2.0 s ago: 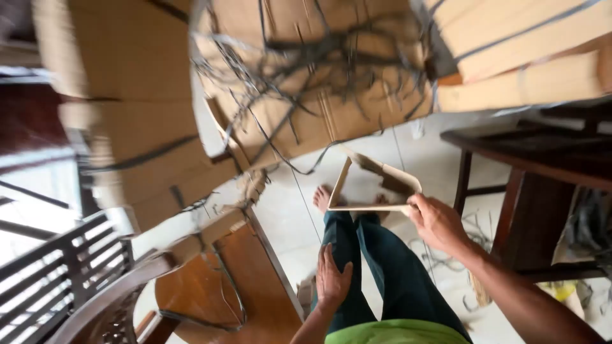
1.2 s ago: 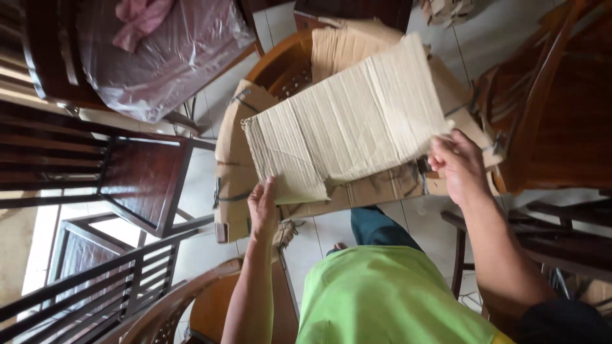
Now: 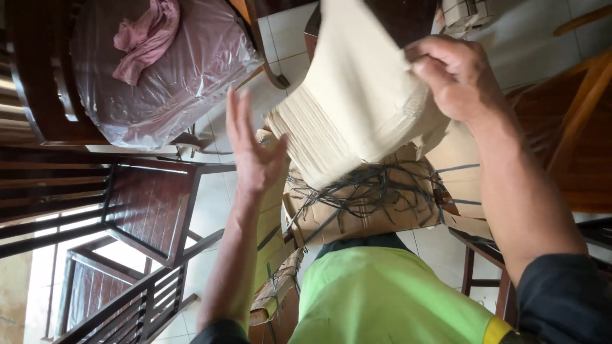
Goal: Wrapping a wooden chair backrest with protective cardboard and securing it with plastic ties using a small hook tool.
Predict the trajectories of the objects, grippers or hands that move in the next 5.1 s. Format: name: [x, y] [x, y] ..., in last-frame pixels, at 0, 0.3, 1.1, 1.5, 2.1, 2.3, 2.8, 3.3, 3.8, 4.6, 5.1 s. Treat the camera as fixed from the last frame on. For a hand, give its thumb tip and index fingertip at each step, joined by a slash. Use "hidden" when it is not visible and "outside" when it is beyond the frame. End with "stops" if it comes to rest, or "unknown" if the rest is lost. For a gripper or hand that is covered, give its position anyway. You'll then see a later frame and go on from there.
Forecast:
pale corrugated cardboard sheet: [352, 100] [347, 121] [338, 89] [351, 64] [354, 108] [348, 108] [352, 97] [352, 101] [351, 106] [350, 97] [350, 97]
dark plastic tie: hidden hidden hidden hidden hidden hidden hidden hidden [385, 182] [391, 182] [318, 153]
left hand: [289, 133]/[245, 96] [350, 89]/[338, 87] [290, 100]/[267, 64] [300, 83]/[295, 69] [299, 119]/[287, 90] [298, 123]/[290, 103] [304, 117]/[298, 99] [309, 115]/[299, 102] [309, 116]/[298, 98] [368, 203]/[367, 196] [312, 134]/[323, 147]
right hand: [414, 64]/[405, 66] [379, 75]/[379, 47] [482, 40]/[454, 41] [458, 21]/[457, 26] [409, 70]/[422, 39] [395, 82]/[405, 61] [389, 101]/[396, 69] [383, 128]/[382, 124] [385, 174]/[387, 180] [429, 143]/[425, 146] [365, 171]/[346, 173]

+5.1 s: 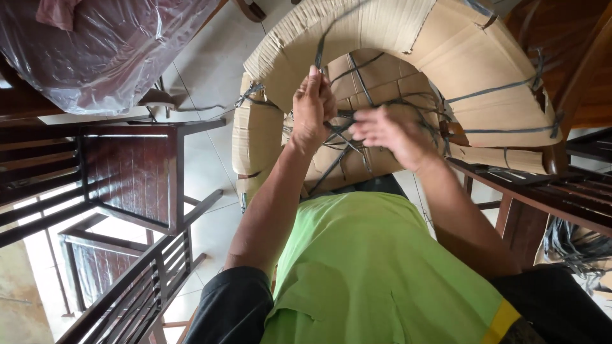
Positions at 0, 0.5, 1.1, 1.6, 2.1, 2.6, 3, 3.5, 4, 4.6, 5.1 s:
dark plastic tie: [322, 91] [312, 105] [345, 110] [322, 95] [359, 120] [344, 129] [322, 86] [323, 91] [285, 37] [276, 52] [266, 33]
left hand: [313, 67]/[328, 82] [295, 69]/[311, 81] [365, 127]/[365, 144] [272, 79]/[277, 72] [344, 143]/[342, 146] [377, 156]/[375, 159] [297, 71]/[301, 64] [258, 36]/[259, 40] [287, 44]/[284, 43] [287, 54]/[275, 61] [238, 1]/[247, 3]
right hand: [383, 107]/[356, 112] [371, 154]/[364, 168] [356, 86]/[350, 93] [342, 111]/[334, 109] [391, 103]/[396, 94] [341, 121]/[335, 120] [339, 110]/[339, 114] [324, 88]/[320, 90] [309, 79]/[307, 85] [303, 88]/[306, 97] [335, 98]/[333, 90]

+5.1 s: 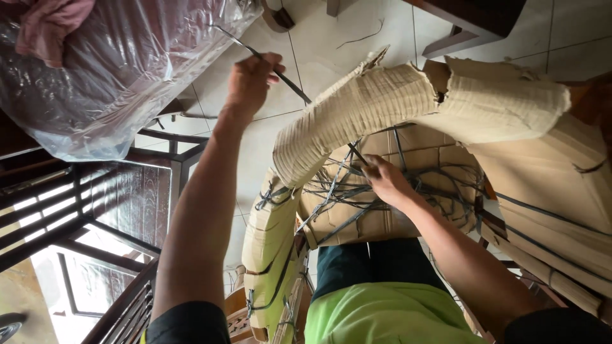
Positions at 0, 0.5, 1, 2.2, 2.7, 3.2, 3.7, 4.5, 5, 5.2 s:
dark plastic tie: [298, 93] [341, 130] [361, 132] [346, 159] [344, 132] [335, 133] [342, 136] [336, 122] stops
left hand: [271, 60]/[281, 60] [338, 121]/[337, 111] [348, 139]/[353, 129] [340, 152]/[346, 147] [342, 150]/[342, 135] [318, 122]/[319, 124] [323, 110]/[332, 114] [338, 126]/[338, 128] [337, 119]/[336, 111] [334, 116]/[331, 103]
right hand: [367, 171]/[365, 156] [365, 159]/[356, 151] [367, 166]/[354, 164] [344, 165]/[339, 157] [347, 143]/[338, 142] [352, 141]/[347, 141] [364, 147]/[360, 150] [350, 125]/[341, 113] [354, 130]/[352, 132] [338, 136]/[346, 131]

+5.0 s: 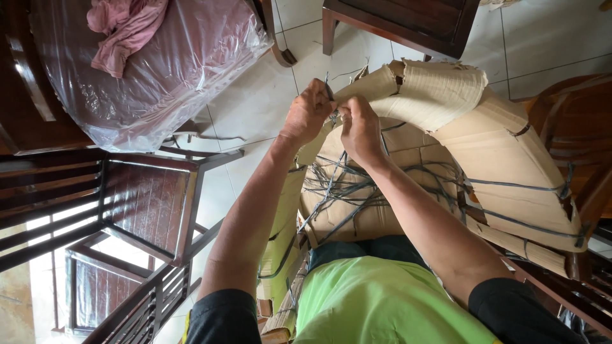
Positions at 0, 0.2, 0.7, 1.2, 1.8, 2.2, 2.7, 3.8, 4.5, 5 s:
dark plastic tie: hidden hidden hidden hidden hidden hidden [371, 175] [403, 217] [422, 220] [397, 203]
left hand: [331, 104]/[330, 99] [329, 102]/[326, 92] [327, 113]/[328, 82] [328, 119]/[327, 114] [323, 116]/[321, 118] [314, 116]/[316, 106] [308, 114]/[304, 100] [362, 139]/[369, 153] [381, 136]/[388, 141] [404, 148]/[407, 144]
right hand: [344, 110]/[342, 111] [331, 111]/[337, 106] [337, 109]/[335, 110] [341, 112]/[336, 116] [345, 106]/[346, 113] [370, 122]/[371, 126] [381, 184]/[377, 186] [449, 261]/[436, 264] [483, 242]/[484, 243] [437, 173]/[441, 179]

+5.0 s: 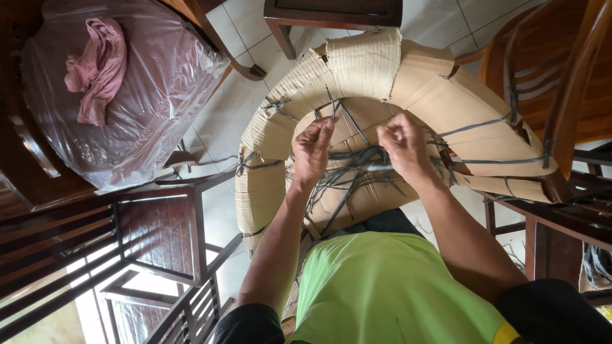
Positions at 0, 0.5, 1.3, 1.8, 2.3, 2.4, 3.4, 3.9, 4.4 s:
dark plastic tie: [349, 168] [344, 139] [335, 92] [331, 71] [333, 68] [332, 58] [345, 56] stops
left hand: [335, 116]/[339, 112] [346, 146]/[350, 145] [304, 41]/[308, 41] [338, 56]/[335, 62] [331, 22]/[335, 26] outside [346, 54]/[354, 50] [348, 60]/[351, 59] [340, 50]/[347, 61]
right hand: [381, 132]/[385, 137] [344, 119]/[335, 126] [353, 93]/[351, 91] [349, 60]/[341, 60] [345, 109]/[342, 110] [347, 125]/[341, 121] [350, 63]/[344, 62] [349, 44]/[345, 39] [344, 54]/[341, 44]

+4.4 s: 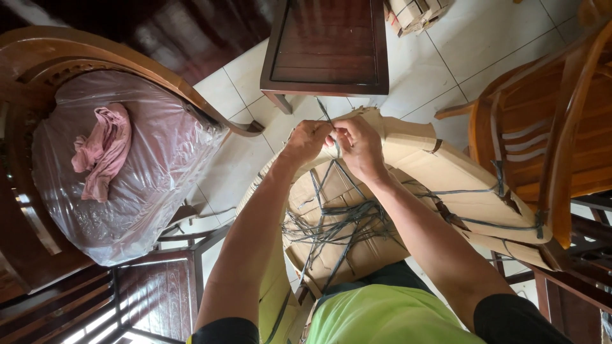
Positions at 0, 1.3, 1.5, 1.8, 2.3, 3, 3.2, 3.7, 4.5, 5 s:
dark plastic tie: [334, 132] [336, 133] [335, 127] [329, 119] [332, 128] [331, 136] [330, 135] [334, 140] [334, 138] [334, 133]
left hand: [332, 126]/[340, 134] [335, 123]/[336, 124] [333, 121]/[336, 122] [327, 125]/[328, 109] [326, 126]/[324, 109] [327, 139]/[323, 139] [325, 134]/[323, 138] [307, 109]/[304, 113] [337, 128]/[342, 125] [330, 125]/[334, 122]
right hand: [336, 132]/[332, 126] [343, 139]/[338, 132] [334, 135]/[335, 128] [338, 132]/[336, 134] [337, 131]/[335, 130] [336, 133]/[333, 132] [336, 133]/[333, 132] [349, 159]/[348, 160] [344, 123]/[343, 119] [351, 130]/[347, 127]

